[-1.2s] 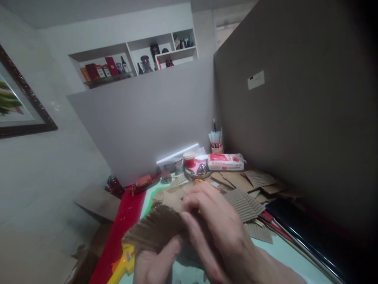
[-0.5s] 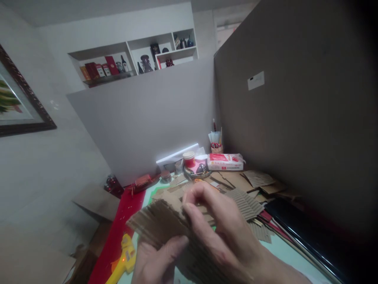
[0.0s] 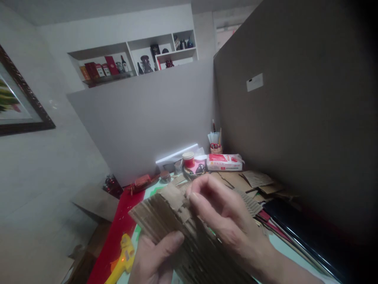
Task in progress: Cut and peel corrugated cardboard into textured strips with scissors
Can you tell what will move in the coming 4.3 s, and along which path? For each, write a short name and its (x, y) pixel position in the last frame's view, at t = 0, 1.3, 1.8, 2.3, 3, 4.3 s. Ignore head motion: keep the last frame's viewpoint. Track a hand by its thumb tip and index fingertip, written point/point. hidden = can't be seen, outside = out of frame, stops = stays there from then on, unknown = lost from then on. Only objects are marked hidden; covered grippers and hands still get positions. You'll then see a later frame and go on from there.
peeled corrugated cardboard piece: (180, 241) (149, 245) (161, 238) (161, 249) (157, 249) (160, 247)
right hand: (188, 190)/(196, 206) (189, 216)/(182, 228) (189, 217)/(191, 233) (188, 220)/(175, 228) (182, 219)/(181, 238) (191, 203)/(182, 208)

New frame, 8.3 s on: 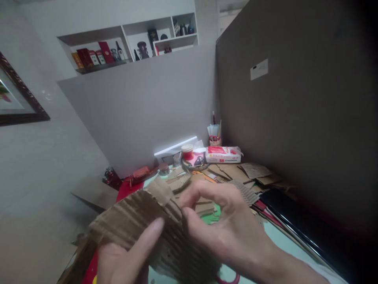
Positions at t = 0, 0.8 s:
right hand: (188, 211)/(184, 222) (193, 191)/(179, 191)

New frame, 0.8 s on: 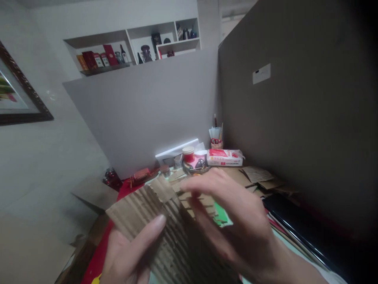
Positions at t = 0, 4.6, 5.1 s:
peeled corrugated cardboard piece: (167, 239) (170, 242) (172, 246)
right hand: (195, 194)/(182, 193) (189, 202)/(180, 212) (190, 204)/(188, 220)

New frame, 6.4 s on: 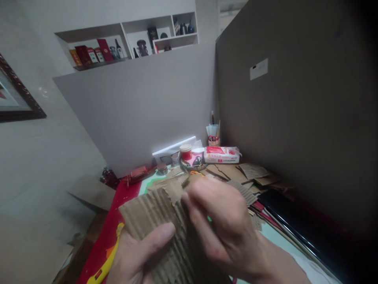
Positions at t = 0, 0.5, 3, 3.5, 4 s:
peeled corrugated cardboard piece: (171, 243) (171, 238) (165, 246) (163, 249) (147, 273)
red-handled scissors: (216, 262) (216, 262) (216, 262) (216, 262) (193, 241)
left hand: (173, 214)/(163, 188) (167, 214)/(153, 190) (160, 210)/(147, 184) (157, 208)/(150, 197) (136, 222)/(140, 211)
right hand: (192, 196)/(195, 225) (193, 181)/(183, 187) (184, 207)/(169, 206) (181, 197)/(172, 196) (201, 251)/(199, 254)

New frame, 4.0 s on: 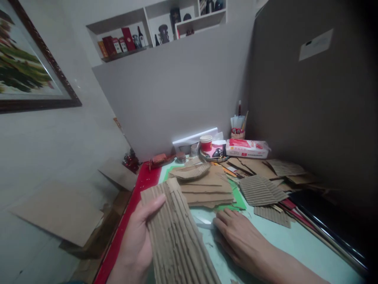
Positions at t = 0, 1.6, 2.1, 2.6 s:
red-handled scissors: (211, 225) hidden hidden (222, 241)
left hand: (165, 198)/(168, 189) (176, 205)/(174, 192) (177, 205)/(173, 193) (183, 210)/(178, 195)

